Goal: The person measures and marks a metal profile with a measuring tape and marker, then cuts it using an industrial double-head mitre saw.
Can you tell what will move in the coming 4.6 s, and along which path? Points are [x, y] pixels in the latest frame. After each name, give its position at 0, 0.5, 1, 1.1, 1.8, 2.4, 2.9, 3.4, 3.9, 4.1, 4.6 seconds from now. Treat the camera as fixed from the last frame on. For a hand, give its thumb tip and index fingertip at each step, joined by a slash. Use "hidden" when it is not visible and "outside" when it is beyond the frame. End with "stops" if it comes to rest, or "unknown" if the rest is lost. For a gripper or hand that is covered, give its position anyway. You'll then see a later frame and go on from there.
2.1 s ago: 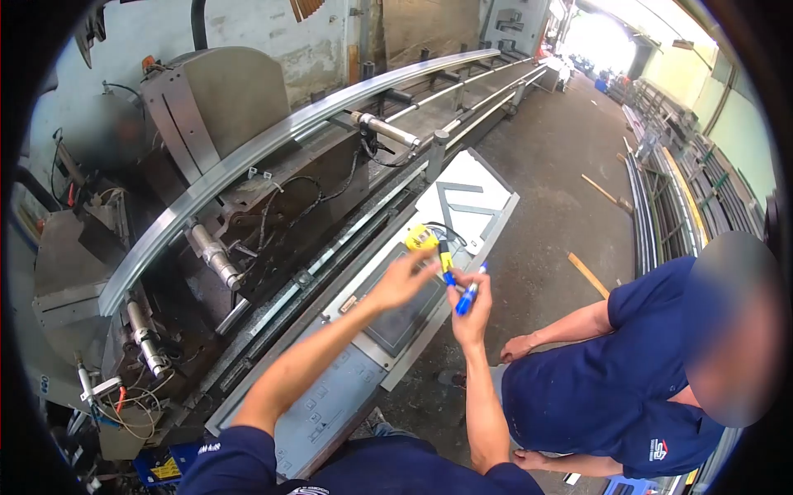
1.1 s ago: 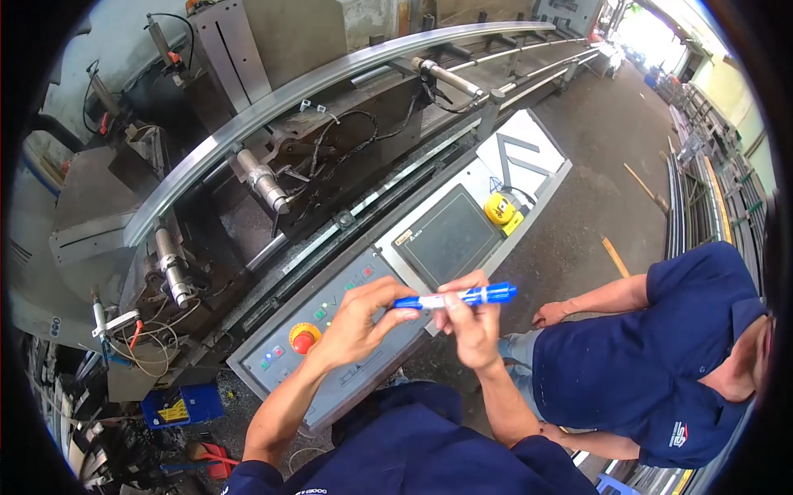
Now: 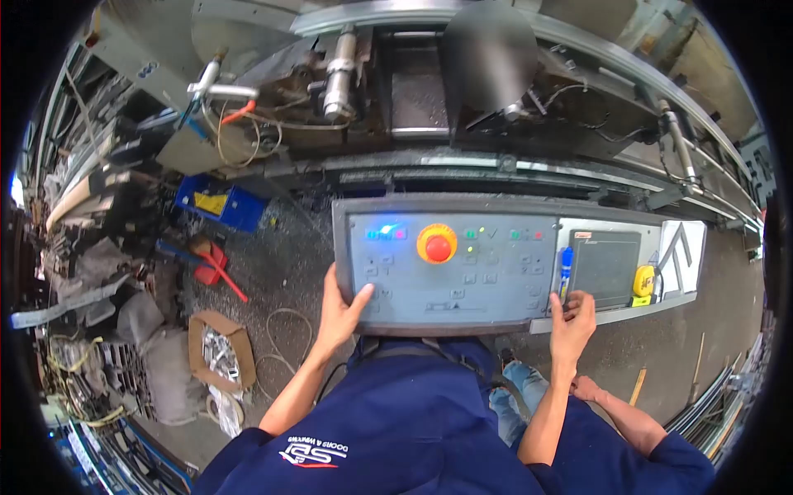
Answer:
blue and white marker pen: [565, 282] [544, 311] hidden hidden hidden hidden hidden hidden hidden hidden hidden
long aluminium profile: [576, 38] [576, 38] [519, 16] [518, 14] [511, 14] [510, 13] [505, 12] [495, 9] [489, 7] [488, 8] [481, 5]
left hand: [371, 288]/[342, 258] [371, 295]/[331, 256] [362, 294]/[321, 262] [363, 294]/[322, 260] [355, 293]/[315, 259] stops
right hand: [556, 298]/[572, 295] [518, 174]/[548, 150] [435, 33]/outside [438, 31]/outside [430, 25]/outside stops

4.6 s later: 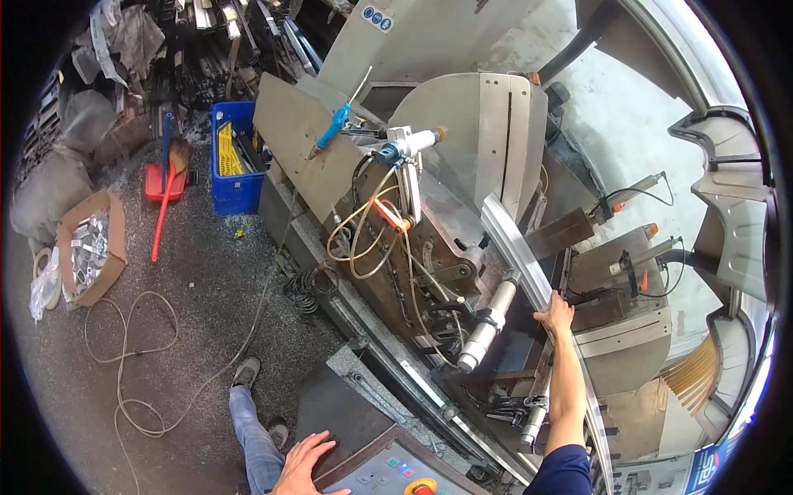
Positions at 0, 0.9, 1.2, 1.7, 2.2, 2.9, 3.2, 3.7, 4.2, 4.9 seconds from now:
left hand: [345, 492]/[333, 443] [346, 491]/[335, 444] [346, 491]/[336, 444] [346, 491]/[335, 444] [346, 491]/[333, 442] [346, 491]/[335, 443] [345, 492]/[332, 443] [342, 490]/[340, 438] [347, 493]/[343, 437] [347, 494]/[354, 472]
right hand: [536, 317]/[553, 295] [536, 317]/[553, 293] [537, 319]/[552, 296] [536, 316]/[553, 295] [537, 316]/[553, 295] [532, 315]/[556, 289] [524, 319]/[556, 294] [537, 329]/[560, 316] [595, 409]/[593, 417] outside

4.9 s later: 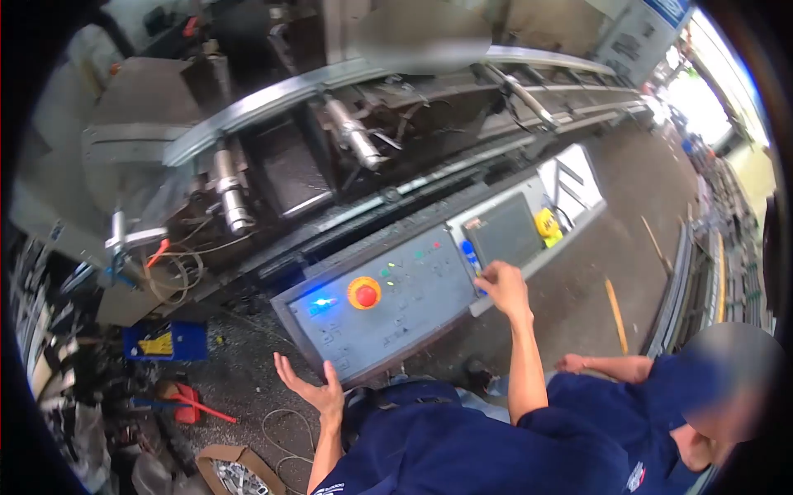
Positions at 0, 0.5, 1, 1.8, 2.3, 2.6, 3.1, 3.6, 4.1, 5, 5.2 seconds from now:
blue and white marker pen: [476, 269] [427, 308] [114, 244] [148, 158] [150, 154] [151, 151] [151, 153] [149, 154] [147, 155] [311, 333] [392, 386]
blue marker cap: [468, 250] [390, 308] [133, 255] [310, 346] [309, 346] [308, 345] [304, 345] [300, 346] [298, 345] [304, 340] [361, 359]
left hand: [325, 363]/[283, 357] [364, 357]/[331, 323] [246, 362]/[272, 368] [313, 338]/[293, 343] stops
right hand: [479, 281]/[489, 278] [387, 325]/[397, 305] [136, 225]/[145, 210] [154, 155]/[157, 149] [156, 153]/[160, 146] [157, 152]/[160, 144] [155, 154]/[158, 147] [153, 157]/[157, 149] [152, 160]/[155, 152] [305, 338]/[301, 312] [386, 390]/[373, 365]

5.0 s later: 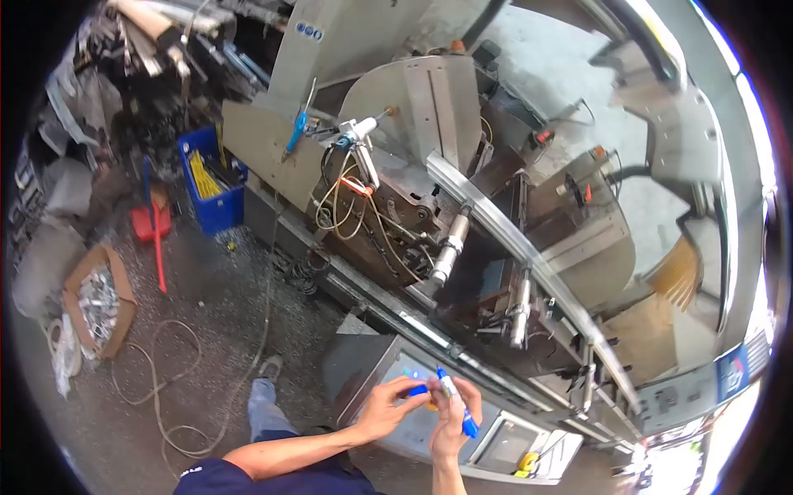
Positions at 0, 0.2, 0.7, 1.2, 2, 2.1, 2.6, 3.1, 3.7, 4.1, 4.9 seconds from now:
blue and white marker pen: [455, 398] [458, 463] outside [475, 465] [487, 442] stops
blue marker cap: [418, 390] [425, 432] [417, 492] [482, 449] [495, 430] stops
left hand: [426, 397]/[427, 386] [438, 442]/[439, 434] outside [384, 415]/[362, 386] [378, 408]/[356, 376] [379, 408]/[357, 375] [379, 408]/[358, 378] [377, 408]/[351, 376] [376, 407]/[339, 372] [376, 407]/[335, 373] [375, 406]/[329, 374]
right hand: [455, 398]/[457, 381] [470, 467]/[463, 448] [460, 492]/outside [477, 470]/[489, 465] [468, 464]/[480, 460] [453, 466]/[466, 460] [432, 473]/[460, 463] [435, 470]/[474, 455] stops

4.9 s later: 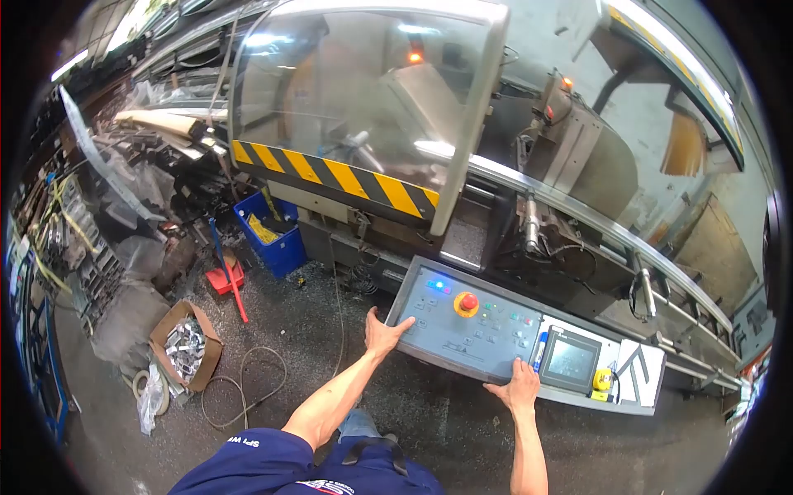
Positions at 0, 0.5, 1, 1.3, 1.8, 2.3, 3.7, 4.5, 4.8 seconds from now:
left hand: [411, 320]/[373, 307] [411, 320]/[364, 307] [412, 320]/[364, 308] [411, 320]/[371, 306] [411, 316]/[389, 296] [410, 314]/[390, 293] [414, 318]/[369, 288] unknown
right hand: [489, 387]/[517, 361] [489, 387]/[516, 360] [489, 387]/[518, 359] [487, 387]/[518, 357] [488, 383]/[513, 349] [488, 381]/[512, 342] [487, 380]/[519, 352] stops

